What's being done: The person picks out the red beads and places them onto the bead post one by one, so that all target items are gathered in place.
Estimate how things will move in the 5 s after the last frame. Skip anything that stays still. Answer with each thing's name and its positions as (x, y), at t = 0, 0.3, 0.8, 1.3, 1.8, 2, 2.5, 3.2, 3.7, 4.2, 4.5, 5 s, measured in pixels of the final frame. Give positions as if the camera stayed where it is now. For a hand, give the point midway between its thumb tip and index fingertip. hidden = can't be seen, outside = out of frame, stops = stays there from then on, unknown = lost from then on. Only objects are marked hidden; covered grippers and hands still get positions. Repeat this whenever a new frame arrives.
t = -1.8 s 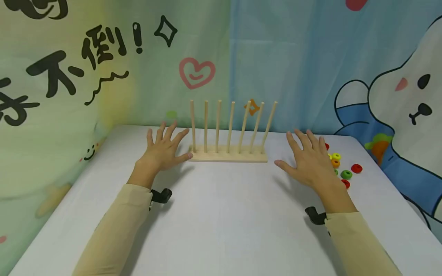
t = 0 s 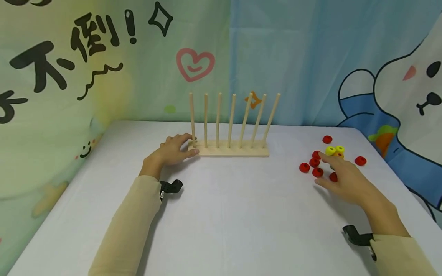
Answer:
red bead: (318, 172) (318, 172) (318, 172) (317, 179) (316, 174) (314, 172) (310, 160) (284, 149) (266, 143) (252, 138) (246, 131) (236, 125)
right hand: (319, 168) (320, 174) (319, 179) (319, 182) (315, 175) (313, 171) (306, 159) (282, 151) (265, 146) (251, 141) (246, 133) (237, 127)

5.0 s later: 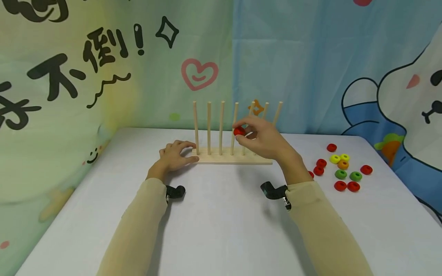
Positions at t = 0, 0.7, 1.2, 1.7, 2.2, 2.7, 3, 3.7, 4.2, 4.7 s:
red bead: (239, 132) (220, 124) (209, 112) (200, 104) (197, 101) (195, 102) (198, 152) stops
right hand: (240, 134) (220, 126) (211, 114) (202, 105) (198, 103) (196, 102) (195, 105) (207, 115) (228, 125) (242, 132)

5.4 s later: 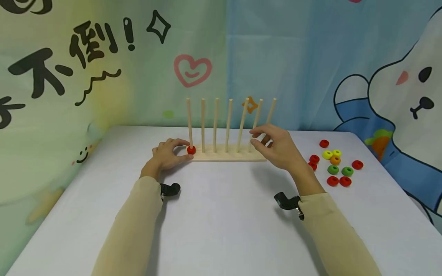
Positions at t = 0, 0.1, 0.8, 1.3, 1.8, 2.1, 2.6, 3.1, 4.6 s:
red bead: (300, 173) (300, 173) (300, 173) (300, 173) (300, 173) (300, 173) (300, 173) (301, 173) (281, 159)
right hand: (256, 139) (257, 140) (279, 146) (288, 154) (293, 159) (298, 162) (301, 167) (299, 173) (280, 159)

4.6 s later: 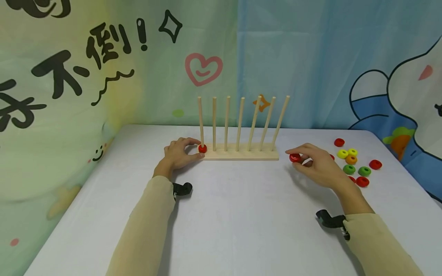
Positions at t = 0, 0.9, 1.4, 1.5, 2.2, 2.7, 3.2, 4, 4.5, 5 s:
red bead: (295, 158) (272, 150) (264, 147) (263, 147) (247, 141) (238, 138) (223, 128) (209, 105) (200, 96) (203, 143)
right hand: (292, 158) (272, 152) (264, 150) (263, 149) (246, 144) (239, 140) (224, 130) (210, 107) (201, 99) (199, 100)

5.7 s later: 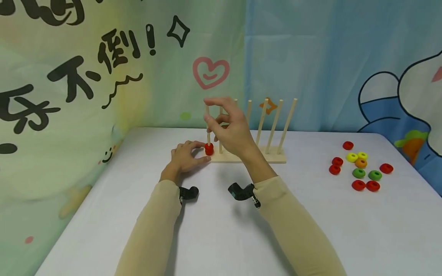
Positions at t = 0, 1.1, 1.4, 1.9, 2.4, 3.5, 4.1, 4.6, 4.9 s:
right hand: (211, 112) (253, 144) (265, 145) (277, 146) (285, 152) (326, 160) (341, 168) (358, 174) (364, 175)

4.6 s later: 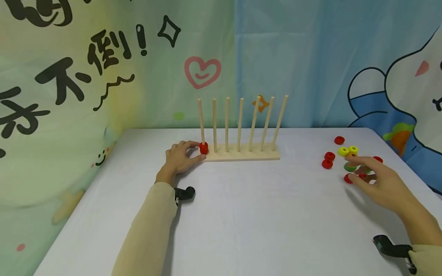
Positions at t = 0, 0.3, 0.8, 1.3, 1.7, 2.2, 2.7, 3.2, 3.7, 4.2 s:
red bead: (362, 177) (362, 177) (362, 177) (363, 181) (362, 184) (364, 175) (353, 168) (335, 160) (314, 150) (298, 145)
right hand: (349, 168) (355, 169) (358, 176) (361, 181) (361, 183) (362, 174) (347, 165) (328, 160) (311, 153) (298, 147)

